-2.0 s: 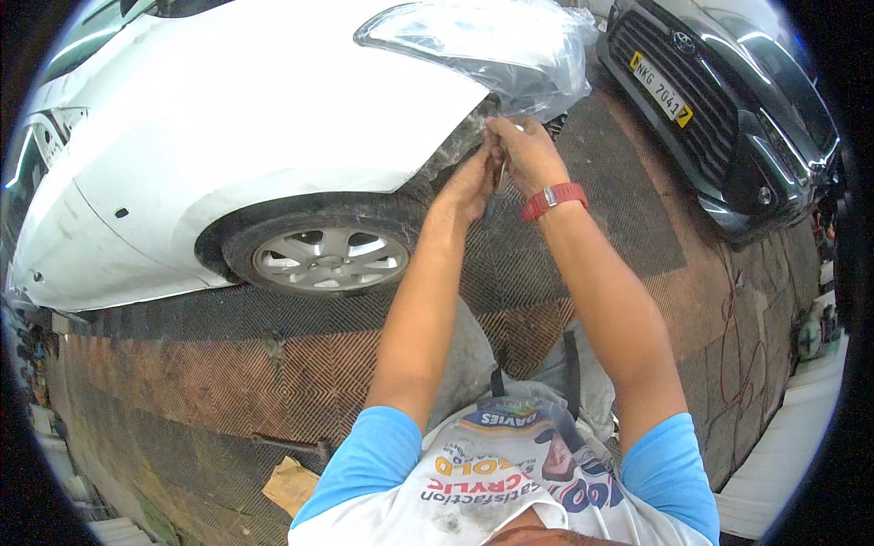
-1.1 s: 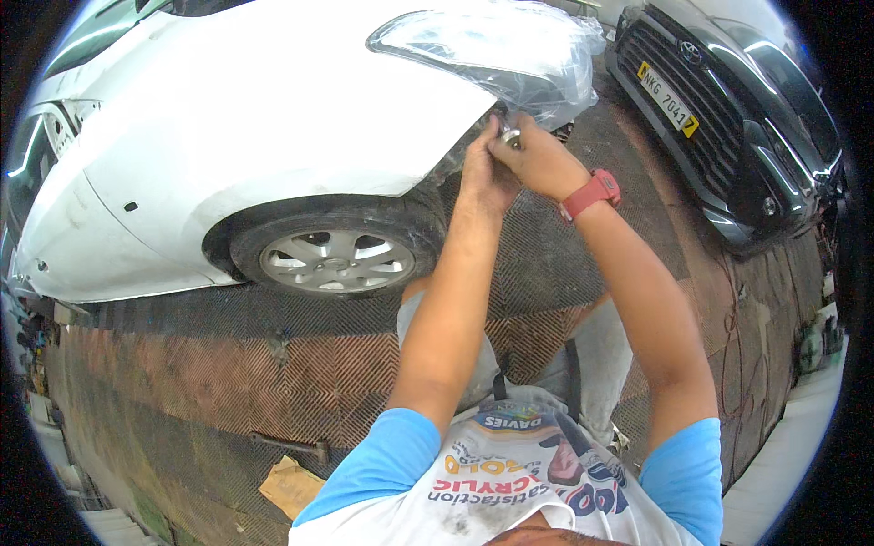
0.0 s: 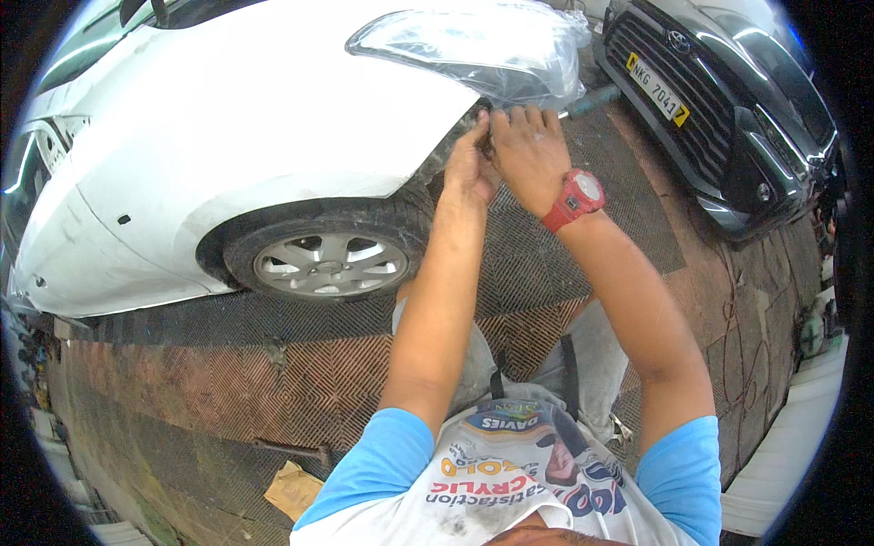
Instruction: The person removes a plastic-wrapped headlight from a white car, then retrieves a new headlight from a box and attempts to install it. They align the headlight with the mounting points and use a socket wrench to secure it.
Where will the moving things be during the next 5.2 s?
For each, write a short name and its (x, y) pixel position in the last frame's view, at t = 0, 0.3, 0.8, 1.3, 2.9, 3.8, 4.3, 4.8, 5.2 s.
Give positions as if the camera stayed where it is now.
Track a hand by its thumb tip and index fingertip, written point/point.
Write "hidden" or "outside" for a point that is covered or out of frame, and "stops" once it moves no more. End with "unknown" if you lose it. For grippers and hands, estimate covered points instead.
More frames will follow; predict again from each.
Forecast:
plastic-wrapped headlight: (483, 49) (483, 49) (483, 49) (483, 49) (492, 68) (466, 90) (448, 97) (468, 70) (459, 65)
socket wrench with blue handle: (560, 113) (505, 135) (555, 129) (589, 198) hidden hidden hidden hidden hidden
left hand: (476, 110)/(495, 113) (476, 116)/(495, 119) (469, 118)/(495, 121) (462, 197)/(454, 185) (360, 83)/(345, 30) (356, 94)/(342, 42) (357, 91)/(305, 98) (389, 191)/(385, 201) (392, 156)/(378, 193)
right hand: (483, 143)/(507, 112) (480, 140)/(501, 126) (487, 147)/(502, 132) (574, 201)/(590, 196) (564, 36)/(556, 34) (551, 46)/(548, 46) (554, 42)/(550, 42) (609, 50)/(589, 51) (574, 41)/(565, 42)

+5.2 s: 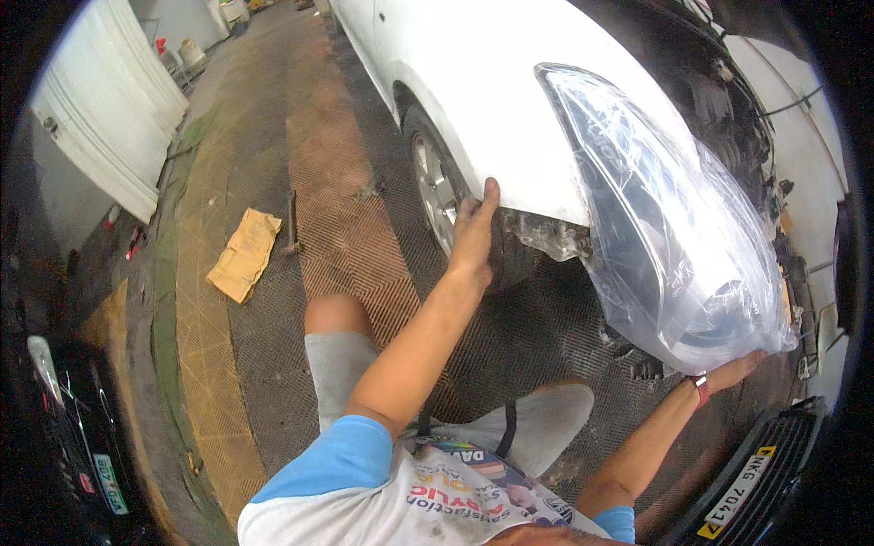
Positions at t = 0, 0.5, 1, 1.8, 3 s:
plastic-wrapped headlight: (666, 221) (670, 228) (673, 225) (675, 228) (607, 243)
left hand: (503, 176)/(494, 195) (470, 181)/(458, 188) (454, 217)/(460, 214) (662, 289)/(641, 246) (631, 251)/(599, 218)
right hand: (760, 353)/(759, 346) (761, 338)/(751, 338) (764, 334)/(753, 336) (764, 336)/(752, 336) (512, 466)/(514, 466)

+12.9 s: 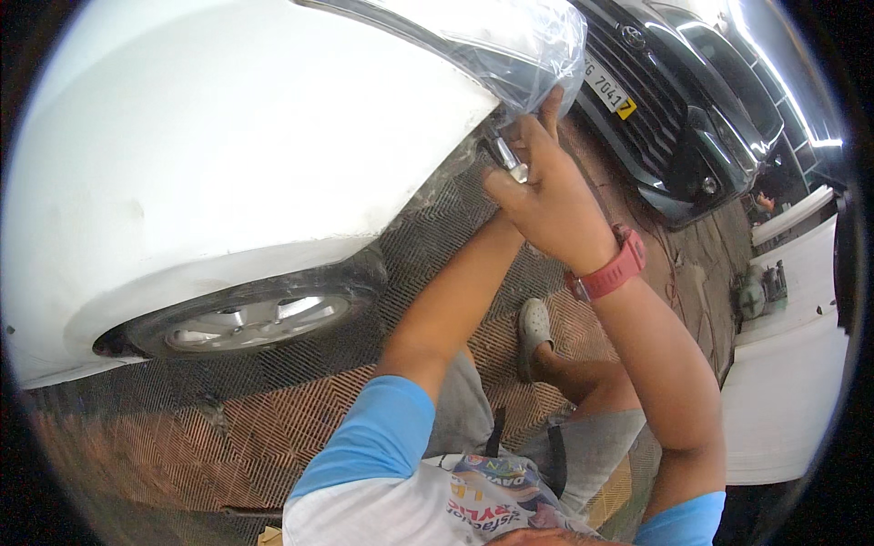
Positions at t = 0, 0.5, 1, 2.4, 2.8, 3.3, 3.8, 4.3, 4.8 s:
plastic-wrapped headlight: hidden hidden (448, 39) (506, 51) (506, 51) (506, 51) (515, 68) (536, 37) (541, 17)
socket wrench with blue handle: (519, 172) (586, 166) (609, 203) hidden hidden hidden (701, 177) (655, 106) (608, 55)
right hand: (496, 178)/(510, 142) (504, 184)/(515, 150) (538, 223)/(544, 186) (704, 381)/(701, 377) (689, 375)/(682, 377) (709, 305)/(705, 304) (696, 174)/(692, 182) (679, 143)/(673, 143) (609, 56)/(601, 58)

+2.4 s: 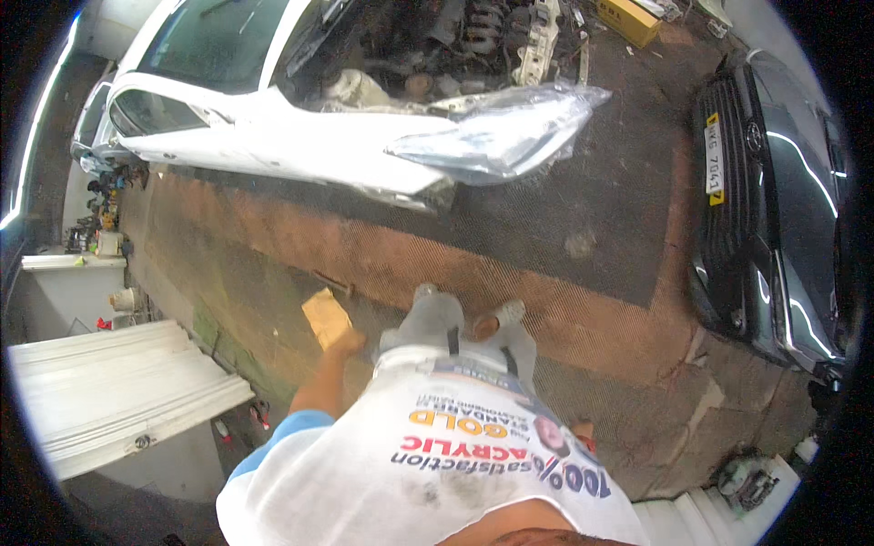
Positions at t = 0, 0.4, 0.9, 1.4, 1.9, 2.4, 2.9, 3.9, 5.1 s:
plastic-wrapped headlight: (503, 134) (503, 134) (503, 134) (528, 138) (525, 130) (533, 119) (539, 93) (545, 106) outside
socket wrench with blue handle: hidden hidden hidden (676, 277) (691, 199) (694, 135) (570, 88) (590, 98) (685, 21)
left hand: (368, 341)/(366, 340) (429, 277)/(433, 266) (478, 228)/(480, 226) (538, 101)/(527, 94) (553, 125)/(538, 109) (541, 107)/(527, 106) (552, 111)/(540, 109) (548, 117)/(535, 118) (668, 11)/(661, 8)
right hand: (577, 412)/(584, 413) (562, 386)/(566, 389) (601, 356)/(610, 360) (666, 269)/(668, 275) (713, 247)/(716, 244) (689, 137)/(689, 134) (564, 93)/(563, 88) (569, 104)/(560, 98) (681, 18)/(678, 22)

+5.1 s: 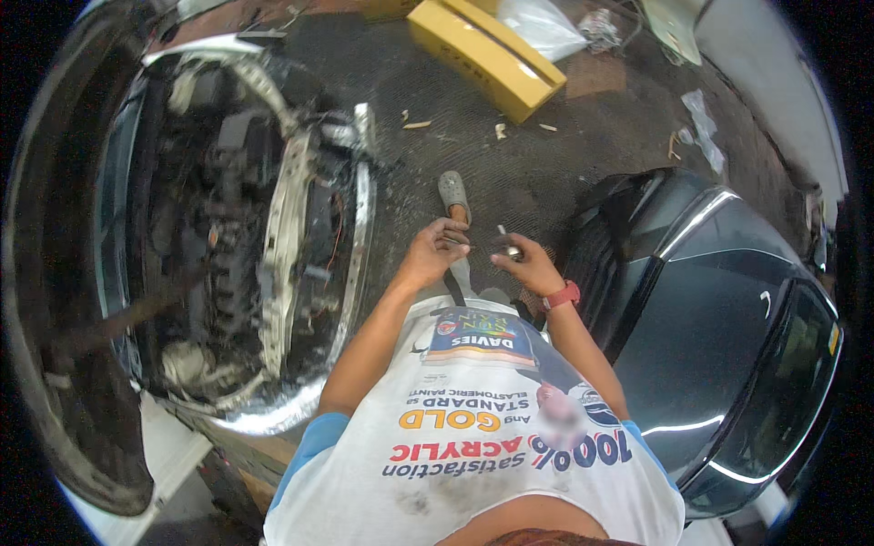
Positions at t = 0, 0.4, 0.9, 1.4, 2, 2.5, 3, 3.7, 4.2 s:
socket wrench with blue handle: (512, 250) (555, 138) (592, 65) (657, 39) (672, 50) (668, 42) (665, 35) hidden hidden
left hand: (468, 249)/(464, 228) (525, 131)/(523, 118) (577, 60)/(570, 54) (557, 38)/(548, 36) (538, 81)/(518, 87) (623, 7)/(610, 6) (590, 42)/(578, 46) outside outside
right hand: (495, 259)/(499, 244) (538, 140)/(539, 136) (582, 62)/(580, 66) (647, 32)/(646, 37) (665, 44)/(667, 48) (660, 51)/(663, 55) (658, 32)/(666, 33) (664, 72)/(668, 69) (636, 98)/(646, 100)

